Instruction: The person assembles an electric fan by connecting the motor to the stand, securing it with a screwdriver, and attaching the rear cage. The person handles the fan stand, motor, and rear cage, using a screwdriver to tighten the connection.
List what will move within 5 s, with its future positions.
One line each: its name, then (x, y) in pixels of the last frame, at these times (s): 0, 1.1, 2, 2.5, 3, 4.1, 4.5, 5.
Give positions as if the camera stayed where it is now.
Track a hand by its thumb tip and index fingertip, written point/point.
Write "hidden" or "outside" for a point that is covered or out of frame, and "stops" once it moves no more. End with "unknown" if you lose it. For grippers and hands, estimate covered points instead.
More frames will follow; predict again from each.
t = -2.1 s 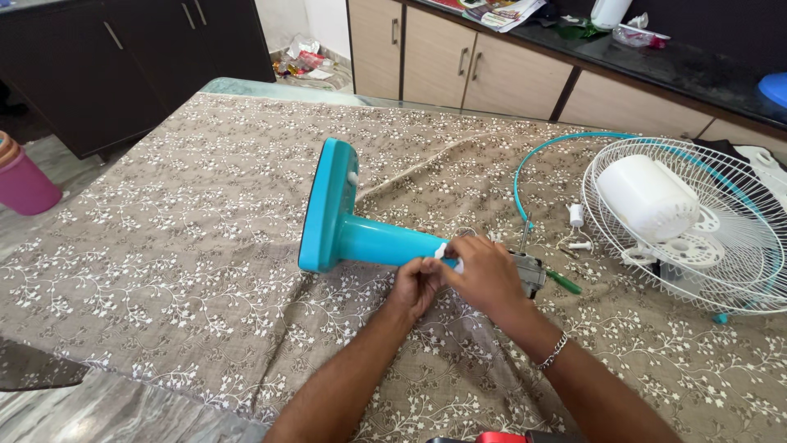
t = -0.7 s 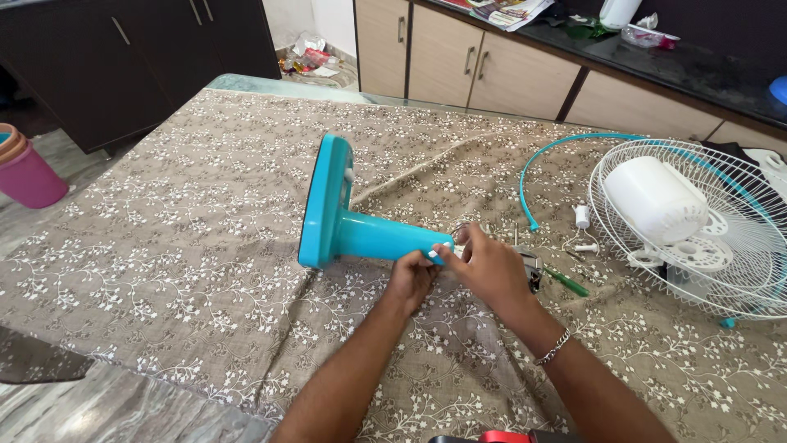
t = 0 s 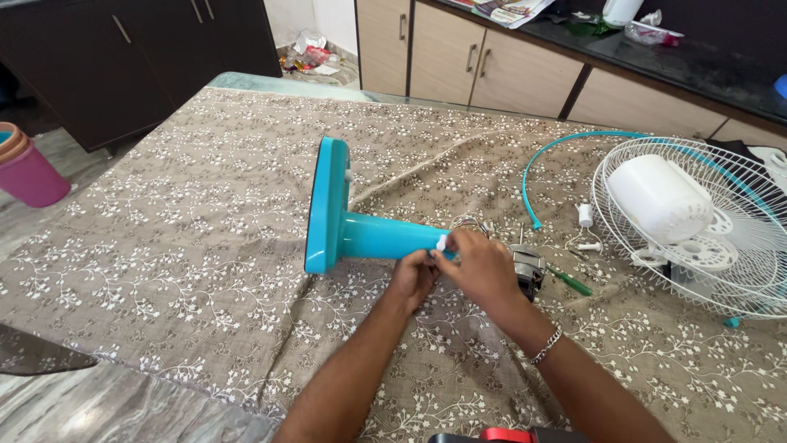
metal fan motor: (528, 271) (528, 271) (528, 271) (528, 271) (528, 271) (520, 285) stops
right hand: (437, 256)/(452, 248) (436, 260)/(429, 241) (438, 249)/(458, 235) (441, 249)/(448, 236) (436, 249)/(440, 227) (501, 281)/(516, 260) (497, 288)/(512, 268) (498, 286)/(514, 267)

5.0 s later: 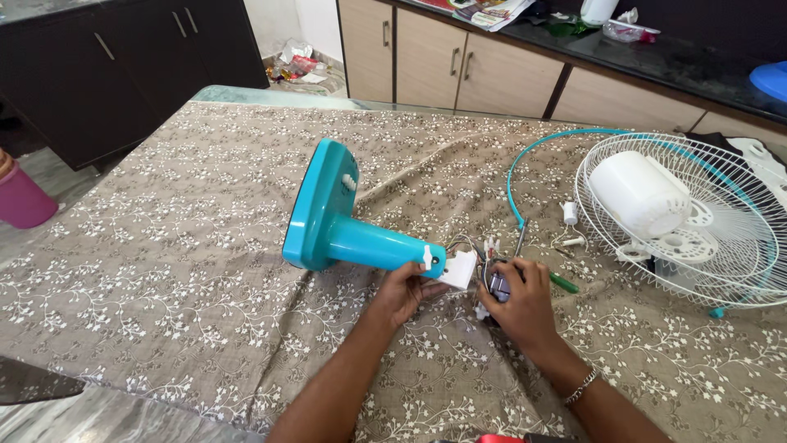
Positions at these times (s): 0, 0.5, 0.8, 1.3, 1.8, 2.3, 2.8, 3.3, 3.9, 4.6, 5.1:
teal fan stand: (344, 236) (350, 249) (353, 239) (353, 232) (354, 232) (355, 232) (356, 231) (357, 230) (360, 228) (362, 221) (362, 221)
white wing knob: (428, 257) (444, 265) (443, 257) (445, 261) (444, 258) (445, 257) (445, 255) (445, 254) (444, 245) (446, 238) (446, 238)
small metal bolt: (563, 251) (563, 251) (563, 251) (563, 251) (563, 251) (563, 251) (563, 251) (552, 249) (511, 253) (524, 231) (475, 247)
left hand: (422, 266)/(433, 255) (437, 273)/(443, 261) (436, 263)/(441, 253) (435, 265)/(437, 238) (438, 263)/(445, 248) (438, 260)/(446, 247) (439, 258)/(446, 247) (439, 260)/(446, 247) (437, 255)/(445, 249) (457, 273)/(437, 295) (470, 253)/(466, 243)
right hand: (481, 289)/(496, 270) (478, 285)/(498, 266) (476, 283)/(496, 264) (473, 287)/(499, 268) (494, 281)/(511, 265) (568, 245)/(575, 244) (566, 256)/(570, 250) (554, 254)/(550, 246) (512, 259)/(514, 250) (522, 239)/(523, 226) (487, 250)/(485, 244)

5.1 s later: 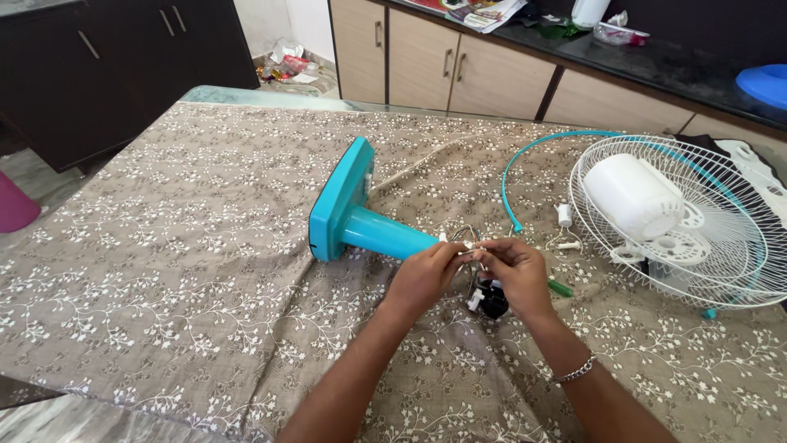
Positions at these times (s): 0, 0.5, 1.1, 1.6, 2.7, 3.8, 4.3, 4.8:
small metal bolt: (472, 251) (466, 261) (471, 270) (472, 272) (478, 280) (478, 277) (476, 275) (469, 271)
left hand: (467, 258)/(463, 248) (460, 262)/(459, 265) (465, 271)/(475, 290) (463, 276)/(467, 296) (467, 278)/(465, 296) (466, 280)/(466, 292) (468, 284)/(464, 274) (469, 278)/(466, 266)
right hand: (484, 254)/(482, 248) (475, 263)/(469, 261) (482, 280)/(480, 267) (482, 278)/(480, 267) (514, 271)/(489, 268) (491, 277)/(491, 275) (484, 274)/(491, 274) (475, 274)/(475, 268)

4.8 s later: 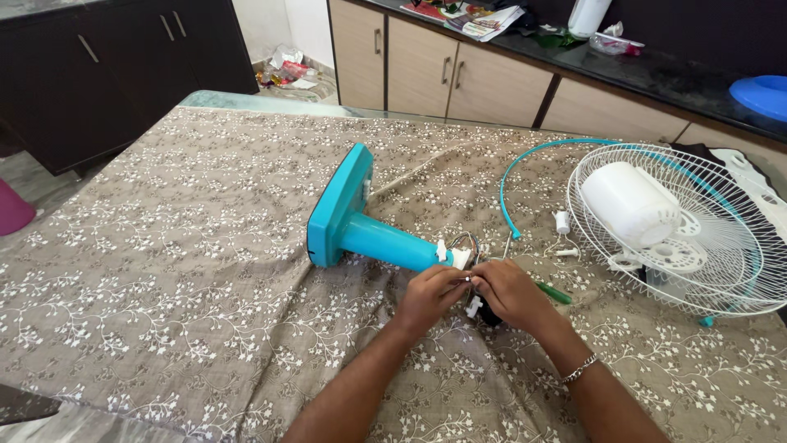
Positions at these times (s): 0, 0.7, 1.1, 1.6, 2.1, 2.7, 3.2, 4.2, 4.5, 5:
left hand: (468, 285)/(465, 273) (465, 289)/(464, 277) (464, 290)/(462, 277) (465, 288)/(463, 278) (460, 289)/(454, 283) (461, 285)/(462, 286) (460, 277)/(460, 283) stops
right hand: (474, 281)/(474, 275) (476, 288)/(477, 271) (475, 288)/(475, 278) (473, 288)/(474, 279) (473, 293)/(471, 285) stops

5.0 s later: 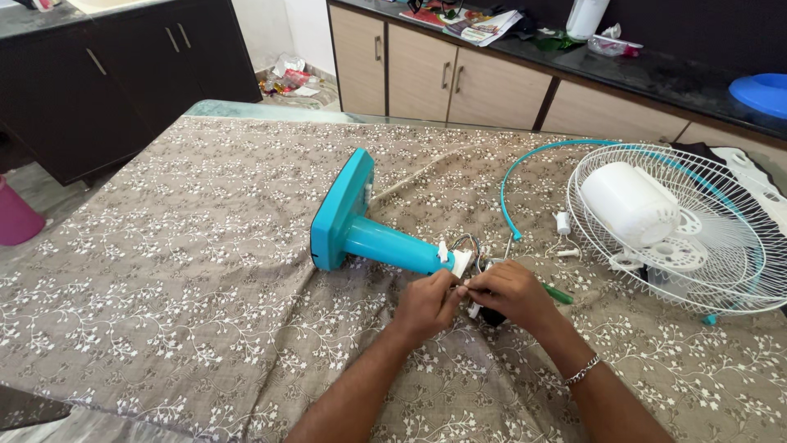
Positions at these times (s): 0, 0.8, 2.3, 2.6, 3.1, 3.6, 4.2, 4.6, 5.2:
small metal bolt: (461, 284) (460, 284) (461, 285) (460, 288) (458, 286) (460, 287) (462, 285) (461, 287) (490, 260)
right hand: (471, 295)/(472, 285) (467, 295)/(469, 286) (466, 296)/(472, 287) (467, 296)/(472, 288) (467, 296)/(471, 288) (464, 297)/(472, 286) (468, 294)/(472, 286) (467, 294)/(473, 285) (493, 263)/(486, 260)

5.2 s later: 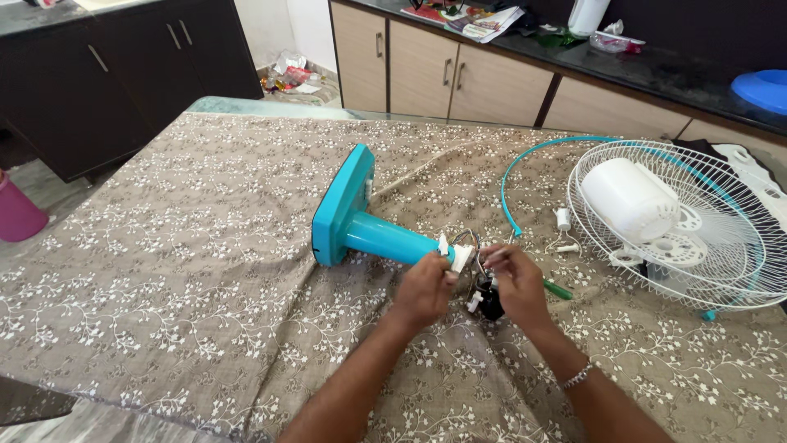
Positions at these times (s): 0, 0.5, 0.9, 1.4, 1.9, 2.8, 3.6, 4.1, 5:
small metal bolt: (489, 256) (522, 247) (540, 226) (446, 278) (434, 289) (434, 288) (443, 271) (444, 274) hidden
left hand: (454, 272)/(447, 268) (453, 258)/(440, 253) (418, 264)/(421, 267) (428, 248)/(430, 254) (426, 249)/(431, 253) (437, 283)/(427, 271) (440, 289)/(439, 278) (447, 280)/(448, 270) (435, 275)/(437, 267)
right hand: (492, 259)/(485, 256) (533, 245)/(529, 253) (548, 230)/(532, 227) (452, 280)/(437, 279) (437, 287)/(432, 284) (435, 293)/(440, 308) (449, 270)/(450, 266) (451, 273)/(444, 272) (458, 253)/(457, 243)

